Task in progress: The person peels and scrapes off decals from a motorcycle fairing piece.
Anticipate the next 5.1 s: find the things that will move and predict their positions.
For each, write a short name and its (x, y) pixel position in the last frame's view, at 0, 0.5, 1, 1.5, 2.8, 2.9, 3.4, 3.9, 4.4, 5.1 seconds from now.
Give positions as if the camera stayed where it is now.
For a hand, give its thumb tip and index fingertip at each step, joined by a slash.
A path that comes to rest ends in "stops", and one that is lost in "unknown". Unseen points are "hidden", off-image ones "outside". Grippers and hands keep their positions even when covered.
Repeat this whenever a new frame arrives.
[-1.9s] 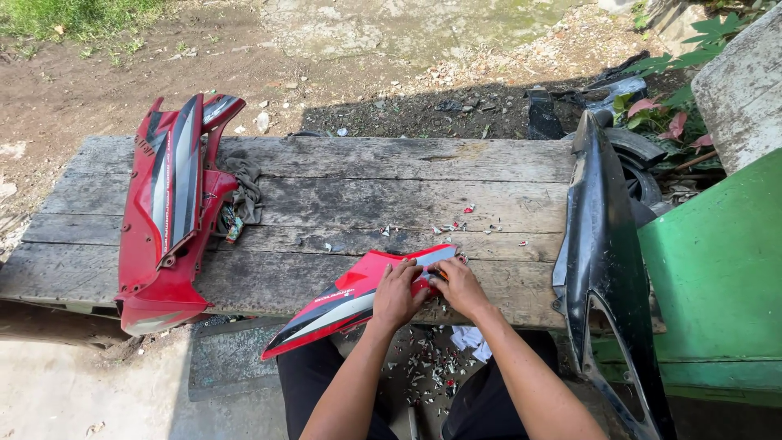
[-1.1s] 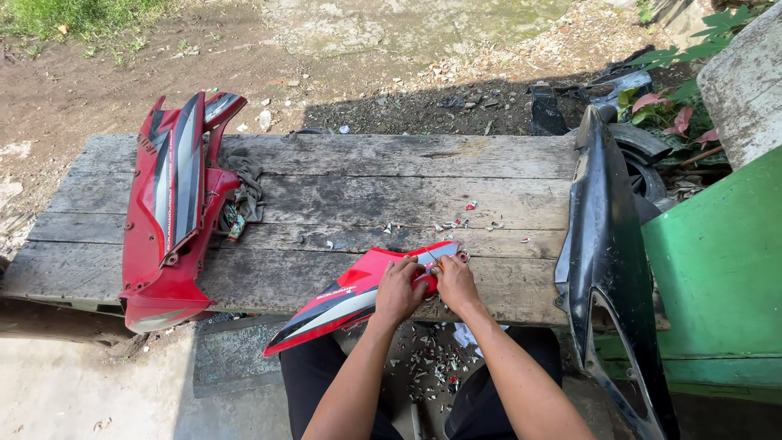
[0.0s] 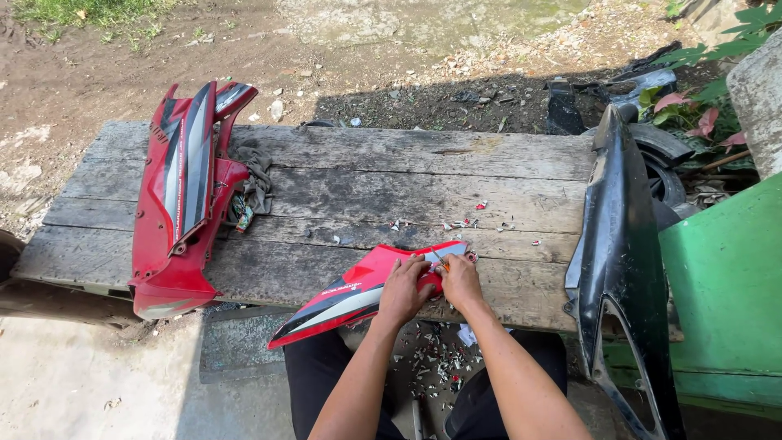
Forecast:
orange-handled cutter knife: (444, 265) (448, 258) (447, 262) (445, 256) (475, 267) (471, 284) (477, 277) (466, 281) stops
crumpled strip of peeled decal: hidden hidden (433, 258) (437, 257) (454, 273) (450, 293) (455, 300) stops
left hand: (431, 286)/(429, 264) (433, 285)/(433, 263) (433, 286)/(428, 260) (433, 285)/(430, 259) (449, 281)/(442, 255) (449, 284)/(443, 254) (452, 280)/(447, 252) stops
right hand: (440, 270)/(441, 268) (440, 265)/(439, 266) (433, 276)/(436, 264) (439, 263)/(438, 262) (464, 275)/(462, 270) (460, 295)/(459, 294) (478, 295)/(476, 273) (477, 291)/(467, 284) stops

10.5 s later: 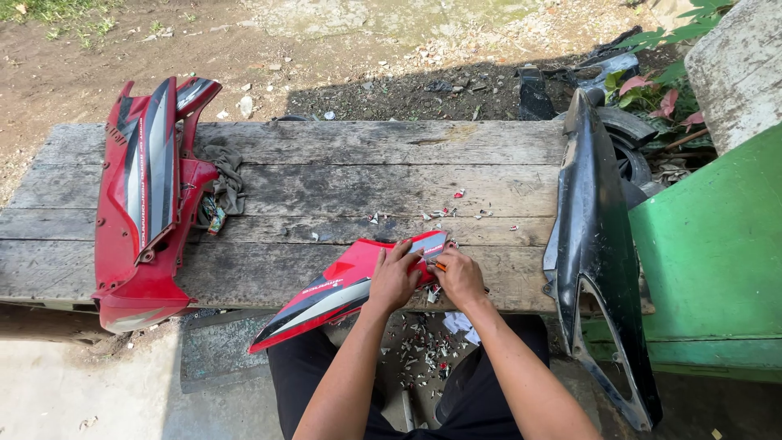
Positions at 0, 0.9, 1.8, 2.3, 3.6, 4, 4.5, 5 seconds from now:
small red fairing panel with striped decals: (346, 286) (346, 286) (346, 287) (346, 286) (346, 286) (336, 272) (329, 271) (319, 269)
orange-handled cutter knife: (440, 265) (447, 263) (454, 256) (450, 260) (457, 275) (443, 290) hidden hidden
left hand: (419, 272)/(422, 253) (424, 272)/(427, 260) (423, 265)/(422, 261) (424, 278)/(420, 261) (426, 291)/(414, 239) (417, 285)/(413, 234) (400, 284)/(396, 232) (387, 275)/(381, 226)
right hand: (432, 268)/(431, 266) (439, 270)/(440, 265) (438, 255)/(435, 253) (435, 260)/(432, 260) (447, 286)/(445, 283) (429, 302)/(437, 280) (427, 297)/(415, 284) (450, 253)/(446, 228)

